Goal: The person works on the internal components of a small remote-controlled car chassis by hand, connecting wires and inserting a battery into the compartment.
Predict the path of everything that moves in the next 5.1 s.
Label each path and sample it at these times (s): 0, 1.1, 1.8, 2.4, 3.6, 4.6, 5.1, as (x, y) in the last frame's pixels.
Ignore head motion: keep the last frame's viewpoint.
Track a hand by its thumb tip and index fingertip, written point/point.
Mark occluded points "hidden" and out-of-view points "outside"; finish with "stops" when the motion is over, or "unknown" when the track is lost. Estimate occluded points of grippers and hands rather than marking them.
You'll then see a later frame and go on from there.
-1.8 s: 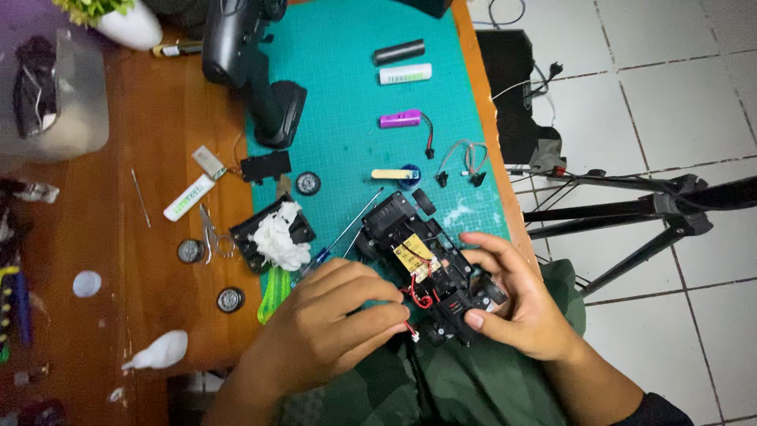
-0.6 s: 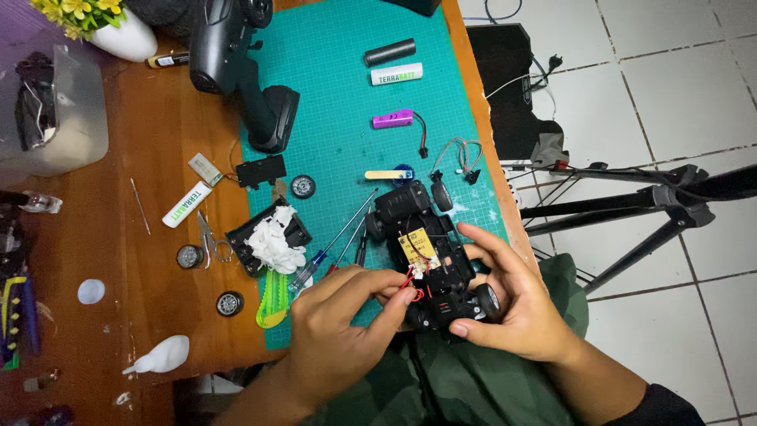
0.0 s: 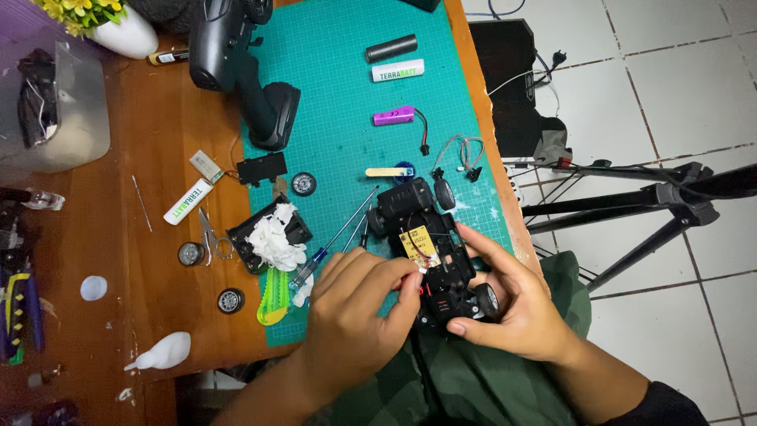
black RC car chassis: (428, 260) (435, 252) (437, 257) (436, 254) (436, 251) (451, 266) (453, 271)
left hand: (413, 277)/(410, 270) (430, 278)/(422, 262) (434, 285)/(428, 269) (430, 289)/(429, 264) (445, 299)/(442, 266) (446, 293)/(421, 252) (444, 296)/(427, 256)
right hand: (453, 328)/(458, 228) (442, 331)/(466, 228) (436, 341)/(472, 236) (434, 339)/(469, 232) (454, 327)/(468, 228) (464, 289)/(462, 251) (465, 296)/(464, 241)

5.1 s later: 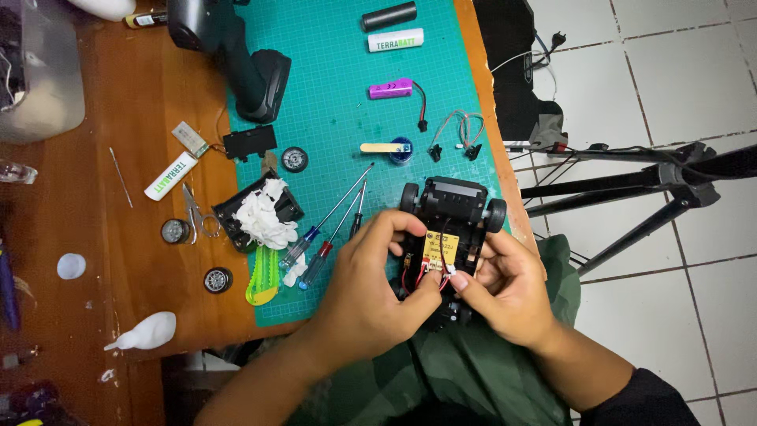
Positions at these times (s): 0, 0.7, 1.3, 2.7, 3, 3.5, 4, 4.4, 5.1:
black RC car chassis: (445, 251) (447, 251) (448, 250) (433, 238) (446, 236) (424, 258) (390, 298) (427, 323) (427, 317)
left hand: (435, 276)/(418, 234) (439, 277)/(423, 236) (441, 275)/(423, 231) (381, 204)/(398, 218) (372, 225)/(381, 196) (407, 258)/(382, 230) (401, 264)/(357, 226) (424, 290)/(405, 261) (427, 303)/(420, 272)
right hand: (455, 277)/(456, 220) (458, 276)/(459, 228) (459, 277)/(459, 227) (472, 215)/(434, 203) (482, 204)/(436, 197) (472, 233)/(425, 209) (444, 311)/(481, 264) (431, 289)/(452, 260) (439, 294)/(450, 265)

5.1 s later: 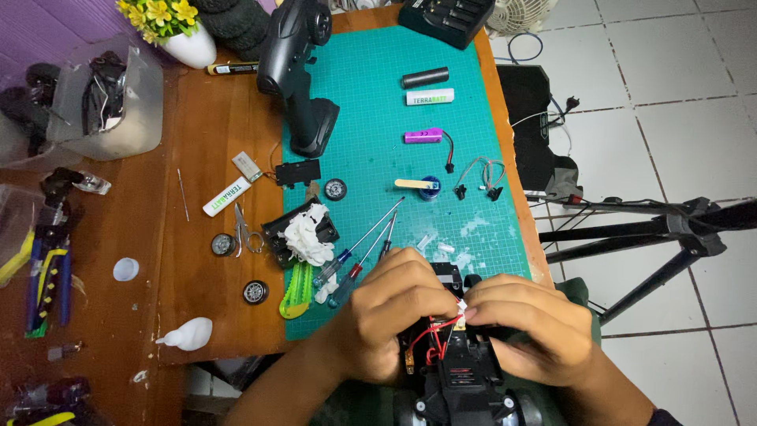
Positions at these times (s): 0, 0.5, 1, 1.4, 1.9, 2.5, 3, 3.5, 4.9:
black RC car chassis: (454, 353) (453, 352) (454, 356) (451, 357) (452, 357) (452, 356) (453, 356) (453, 357) (430, 266)
left hand: (455, 338)/(451, 307) (456, 337)/(449, 309) (457, 349)/(452, 318) (456, 353)/(457, 323) (457, 348)/(448, 322) (461, 348)/(451, 315) (459, 349)/(452, 316) (458, 351)/(459, 321) (379, 265)/(385, 236)
right hand: (464, 333)/(476, 306) (462, 337)/(474, 306) (462, 347)/(474, 316) (468, 346)/(473, 321) (466, 349)/(476, 321) (463, 347)/(475, 316) (463, 347)/(475, 314) (468, 351)/(475, 323) (452, 275)/(434, 242)

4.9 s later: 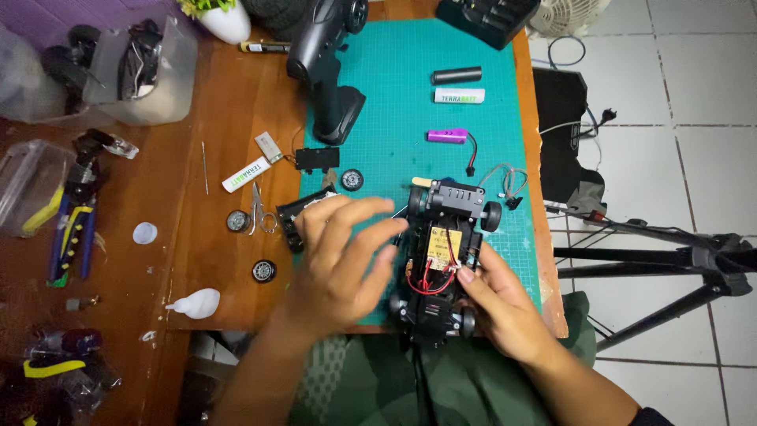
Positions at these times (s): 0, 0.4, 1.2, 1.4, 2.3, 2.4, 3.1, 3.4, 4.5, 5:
black RC car chassis: (442, 263) (458, 258) (465, 260) (469, 257) (473, 257) (473, 257) (485, 259) (487, 267) (483, 264) (479, 267)
left hand: (393, 254)/(403, 226) (465, 313)/(451, 263) (454, 294)/(447, 272) (459, 284)/(454, 270) (442, 283)/(436, 266) (438, 282)/(435, 265) (447, 293)/(444, 274) (447, 291)/(445, 274) (444, 301)/(450, 277) (439, 304)/(448, 279)
right hand: (464, 274)/(449, 239) (471, 276)/(461, 243) (467, 288)/(463, 257) (469, 286)/(469, 253) (473, 284)/(474, 251) (472, 284)/(474, 248) (474, 290)/(480, 253) (471, 295)/(476, 266) (467, 291)/(473, 262) (461, 293)/(466, 262)

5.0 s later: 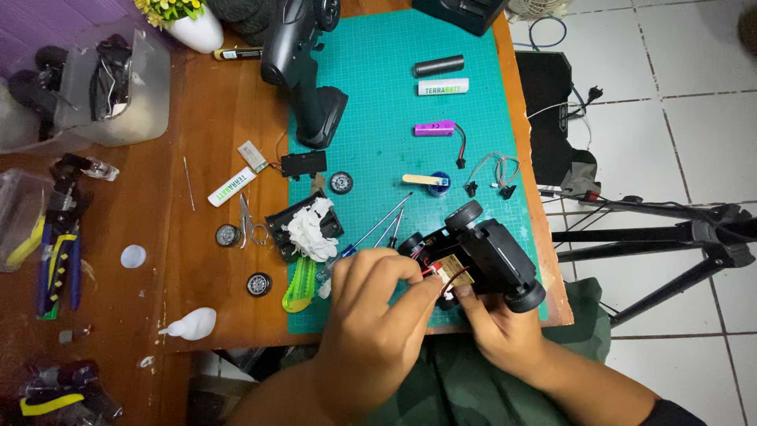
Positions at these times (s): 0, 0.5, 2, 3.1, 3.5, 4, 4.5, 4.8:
black RC car chassis: (473, 260) (463, 268) (455, 266) (454, 276) (453, 258) (454, 247) (453, 254) (448, 262)
left hand: (432, 305)/(439, 279) (417, 307)/(420, 281) (418, 299)/(410, 283) (419, 301)/(418, 287) (419, 296)/(417, 275) (447, 306)/(442, 287) (442, 290)/(454, 270) (440, 273)/(447, 260)
right hand: (457, 288)/(460, 257) (453, 299)/(452, 277) (455, 302)/(449, 280) (452, 304)/(446, 282) (451, 298)/(451, 276) (454, 288)/(453, 270) (461, 290)/(449, 262) (466, 282)/(449, 256)

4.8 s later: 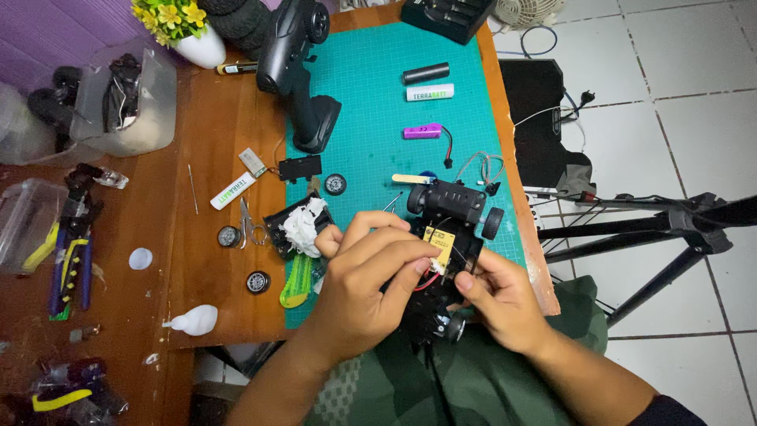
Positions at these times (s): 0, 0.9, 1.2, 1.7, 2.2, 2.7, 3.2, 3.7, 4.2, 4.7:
black RC car chassis: (442, 260) (442, 269) (437, 269) (436, 273) (433, 273) (436, 268) (448, 259) (454, 254) (453, 253) (459, 254)
left hand: (425, 265)/(432, 253) (424, 271)/(428, 252) (426, 280)/(428, 260) (429, 285)/(428, 267) (426, 286)/(423, 270) (416, 283)/(406, 258) (420, 278)/(415, 258) (423, 273)/(425, 255) (419, 273)/(415, 246) (453, 314)/(433, 240)
right hand: (460, 279)/(444, 255) (466, 286)/(444, 257) (460, 283)/(442, 257) (456, 288)/(443, 259) (454, 289)/(443, 260) (456, 284)/(446, 260) (456, 284)/(453, 247) (457, 284)/(456, 245) (457, 281)/(454, 255) (483, 266)/(462, 238)

